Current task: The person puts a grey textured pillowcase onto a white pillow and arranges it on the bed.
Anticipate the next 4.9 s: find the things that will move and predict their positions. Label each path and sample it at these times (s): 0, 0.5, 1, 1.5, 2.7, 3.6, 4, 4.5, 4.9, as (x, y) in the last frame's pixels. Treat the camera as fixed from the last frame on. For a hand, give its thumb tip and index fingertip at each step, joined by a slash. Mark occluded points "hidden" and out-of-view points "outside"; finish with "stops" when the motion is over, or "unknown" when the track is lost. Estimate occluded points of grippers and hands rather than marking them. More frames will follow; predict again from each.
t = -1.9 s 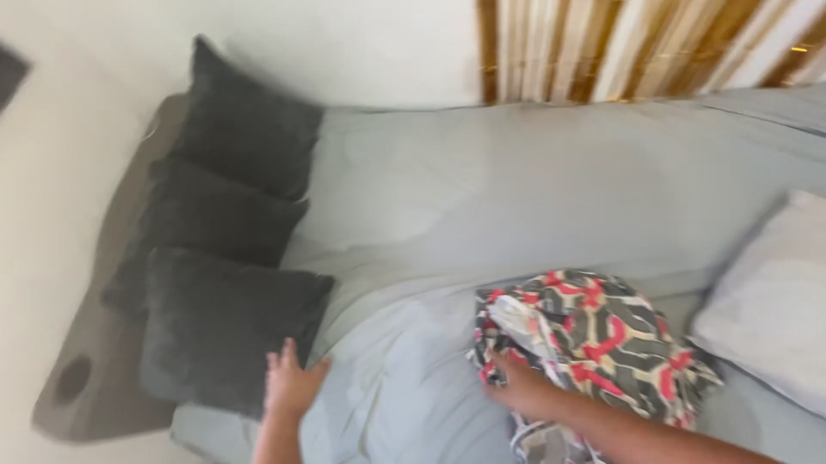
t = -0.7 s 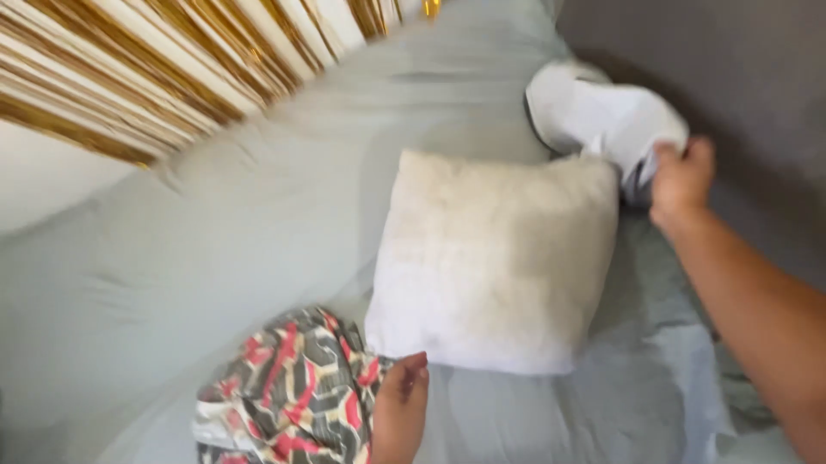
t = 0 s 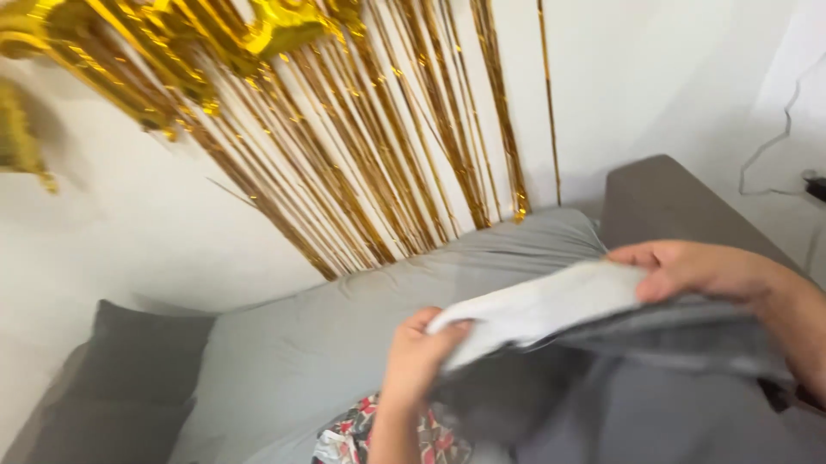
grey textured pillowcase: (607, 358) (559, 431) (535, 397) (502, 440) (539, 441) outside outside (558, 440) (513, 402)
left hand: (465, 326)/(461, 324) (521, 384)/(524, 385) (415, 388)/(447, 376) (473, 441)/(482, 422) (526, 384)/(524, 391) (562, 392)/(541, 367) (541, 387)/(525, 366) (501, 434)/(545, 437) (423, 353)/(478, 322)
right hand: (622, 285)/(598, 279) (540, 340)/(518, 354) (628, 314)/(602, 331) (496, 376)/(497, 368) (555, 373)/(540, 358) (557, 368)/(556, 364) (562, 431)/(576, 366) (565, 318)/(539, 336) (564, 441)/(533, 401)

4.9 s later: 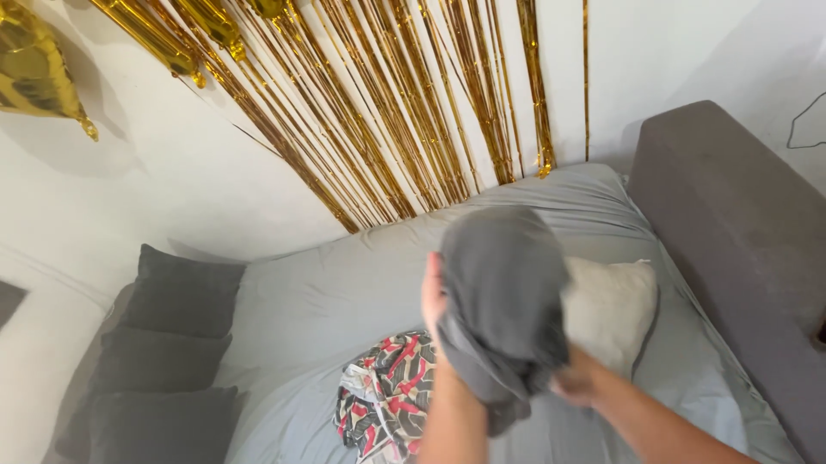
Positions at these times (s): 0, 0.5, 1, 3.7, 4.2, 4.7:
grey textured pillowcase: (503, 309) (485, 278) (458, 288) (517, 371) (530, 356) (538, 347)
left hand: (425, 260)/(473, 235) (342, 295)/(360, 282) unknown
right hand: (549, 347)/(525, 318) (620, 238)/(606, 235) (565, 240)/(527, 245) (510, 269)/(506, 212) (505, 265)/(494, 249) (623, 197)/(622, 194)

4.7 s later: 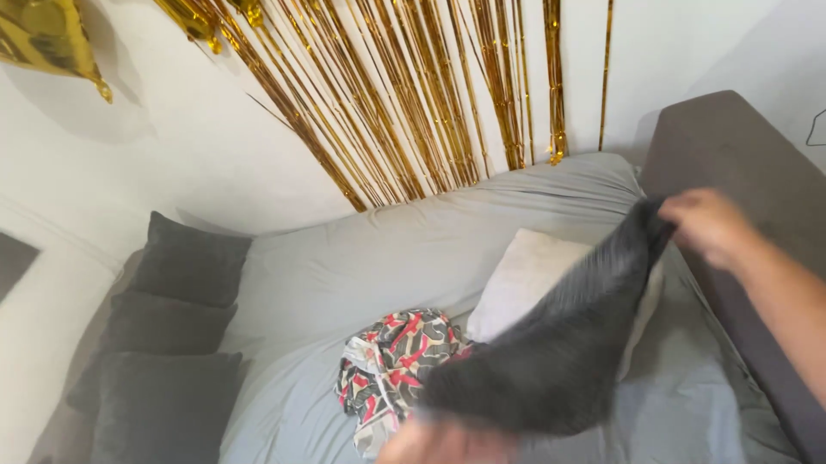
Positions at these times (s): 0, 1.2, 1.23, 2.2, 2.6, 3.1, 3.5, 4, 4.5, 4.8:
grey textured pillowcase: (555, 348) (597, 372) (598, 372) (556, 349) (564, 343) (559, 347) (563, 335) (550, 343) (530, 307) (543, 319)
right hand: (662, 205)/(661, 203) (536, 271)/(543, 285) (538, 272)/(542, 283) (554, 286)/(533, 281) (581, 248)/(549, 276) (616, 254)/(572, 253) (635, 310)/(592, 261) (548, 302)/(554, 286) (539, 308)/(548, 297) (553, 273)/(561, 266)

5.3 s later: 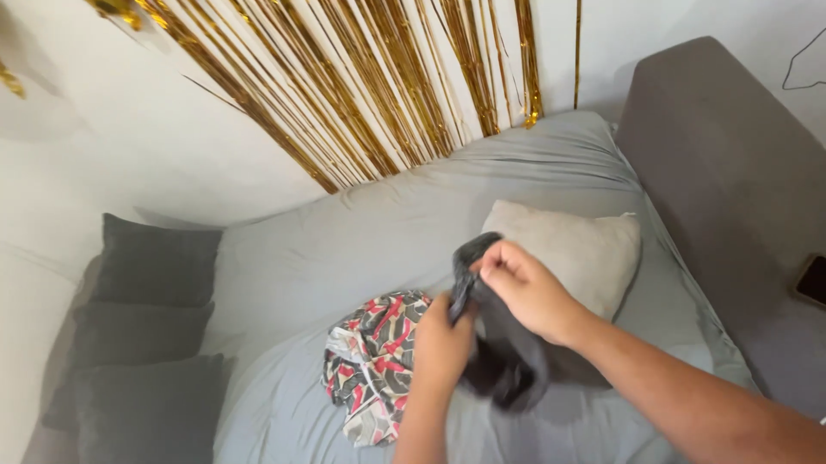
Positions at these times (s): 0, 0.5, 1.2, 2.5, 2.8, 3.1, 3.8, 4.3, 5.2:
grey textured pillowcase: (498, 335) (392, 387) (358, 415) (395, 421) outside outside (404, 398) (361, 278) (425, 345)
white pillow: (568, 264) (556, 265) (484, 321) (573, 197) (576, 364) (586, 430) (631, 394) (565, 352) (564, 399)
left hand: (469, 309)/(455, 309) (332, 379)/(335, 375) (278, 369)/(303, 367) (326, 330)/(352, 331) (385, 366)/(390, 372) (360, 390)/(382, 394) (466, 374)/(454, 365) (396, 377)/(375, 355) (442, 357)/(452, 357)
right hand: (491, 265)/(489, 269) (530, 305)/(543, 264) (539, 262)/(536, 264) (667, 122)/(661, 103) (495, 358)/(487, 292) (447, 447)/(406, 385) (444, 410)/(444, 396) (507, 223)/(489, 231) (477, 389)/(472, 346)

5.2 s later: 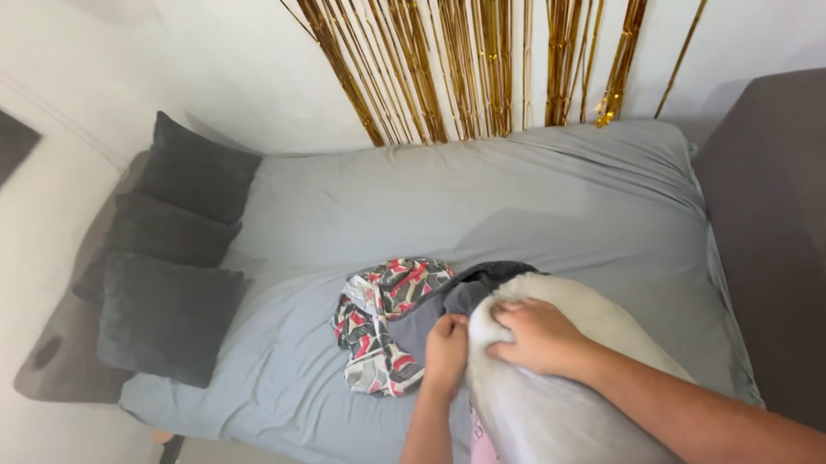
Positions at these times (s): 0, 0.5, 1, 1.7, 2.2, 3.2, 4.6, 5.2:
grey textured pillowcase: (445, 303) (451, 290) (398, 249) (486, 220) (422, 273) (412, 349) (429, 265) (443, 273)
white pillow: (581, 387) (603, 387) (590, 343) (570, 363) (533, 374) (599, 357) (639, 372) (555, 402)
left hand: (460, 318)/(469, 321) (519, 298)/(510, 300) (508, 206)/(491, 188) (465, 259)/(471, 252) (530, 303)/(512, 300) (375, 306)/(369, 306) (407, 297)/(430, 298) (448, 312)/(442, 315)
right hand: (493, 355)/(496, 314) (534, 271)/(540, 277) (540, 191)/(530, 205) (516, 300)/(496, 257) (482, 284)/(476, 264) (482, 391)/(468, 375) (551, 309)/(506, 291) (462, 373)/(470, 367)

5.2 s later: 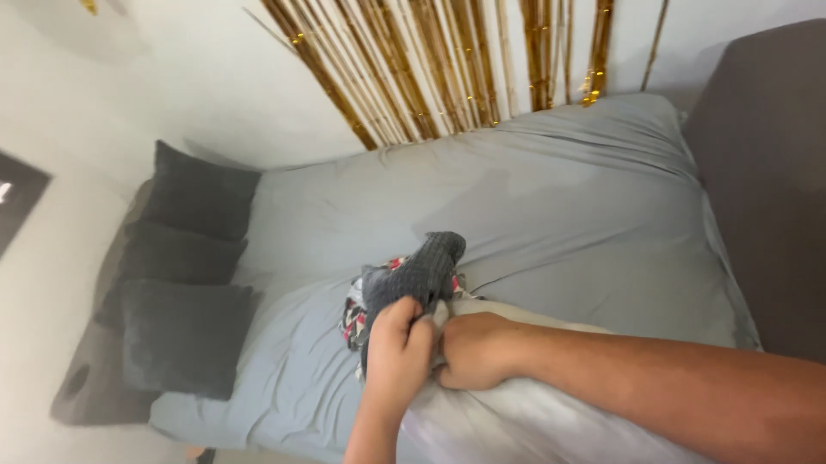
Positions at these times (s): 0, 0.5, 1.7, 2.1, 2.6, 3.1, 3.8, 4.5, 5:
grey textured pillowcase: (416, 281) (422, 277) (464, 258) (485, 221) (457, 211) (418, 195) (483, 279) (472, 283) (549, 212)
white pillow: (542, 400) (527, 390) (581, 363) (538, 371) (536, 336) (510, 331) (625, 407) (602, 397) (673, 385)
left hand: (424, 320)/(419, 323) (416, 353)/(407, 345) (439, 328)/(453, 319) (418, 269)/(419, 264) (444, 288)/(418, 265) (401, 246)/(408, 233) (455, 331)/(460, 328) (466, 356)/(470, 358) (481, 265)/(470, 277)
right hand: (446, 379)/(456, 371) (445, 338)/(450, 300) (503, 255)/(496, 270) (459, 326)/(451, 268) (474, 254)/(489, 226) (464, 229)/(461, 234) (502, 371)/(512, 366) (614, 257)/(641, 257) (558, 331)/(559, 302)

